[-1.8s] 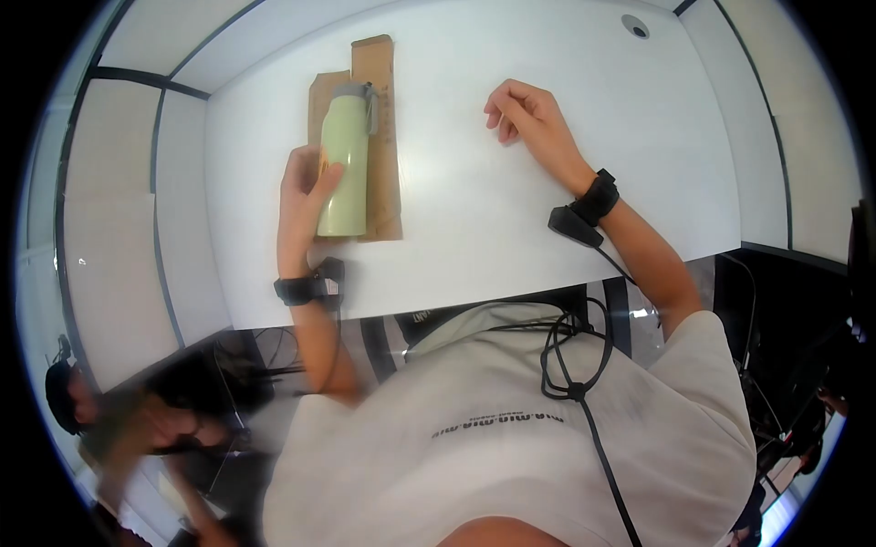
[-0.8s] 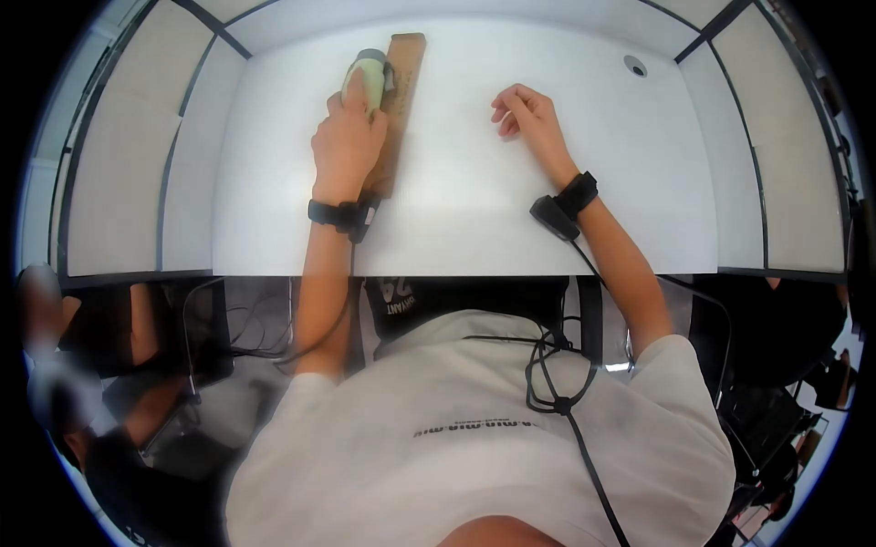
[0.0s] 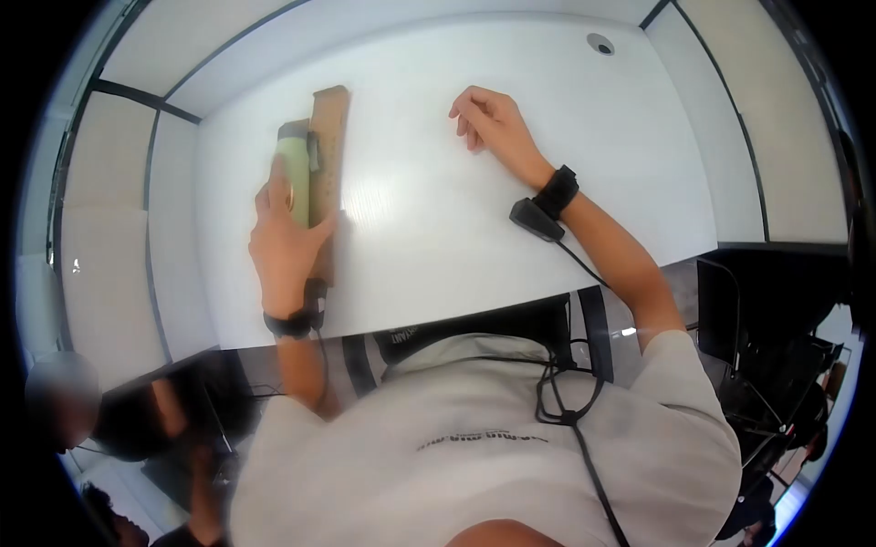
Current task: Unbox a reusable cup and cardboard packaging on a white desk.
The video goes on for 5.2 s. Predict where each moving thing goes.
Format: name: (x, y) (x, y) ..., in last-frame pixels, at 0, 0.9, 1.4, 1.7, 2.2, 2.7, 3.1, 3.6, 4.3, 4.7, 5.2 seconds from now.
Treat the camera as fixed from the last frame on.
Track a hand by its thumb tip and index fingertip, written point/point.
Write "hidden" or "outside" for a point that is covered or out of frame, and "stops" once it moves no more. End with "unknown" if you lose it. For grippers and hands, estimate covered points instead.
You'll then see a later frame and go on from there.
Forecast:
light green bottle with grey lid: (293, 185) (219, 245) (213, 240) (205, 245) (209, 266) stops
flattened brown cardboard box: (323, 181) (236, 216) (230, 219) (229, 223) (229, 217) (229, 220) (229, 221) (232, 225) (229, 224) (232, 240) (234, 233)
left hand: (330, 210)/(280, 155) (242, 237)/(201, 207) (221, 235)/(188, 216) (204, 241)/(184, 231) (242, 240)/(222, 220) (241, 242)/(227, 231) (238, 233)/(223, 229) (249, 267)/(243, 254) (250, 259)/(238, 241) (248, 265)/(236, 253) (256, 249)/(234, 236)

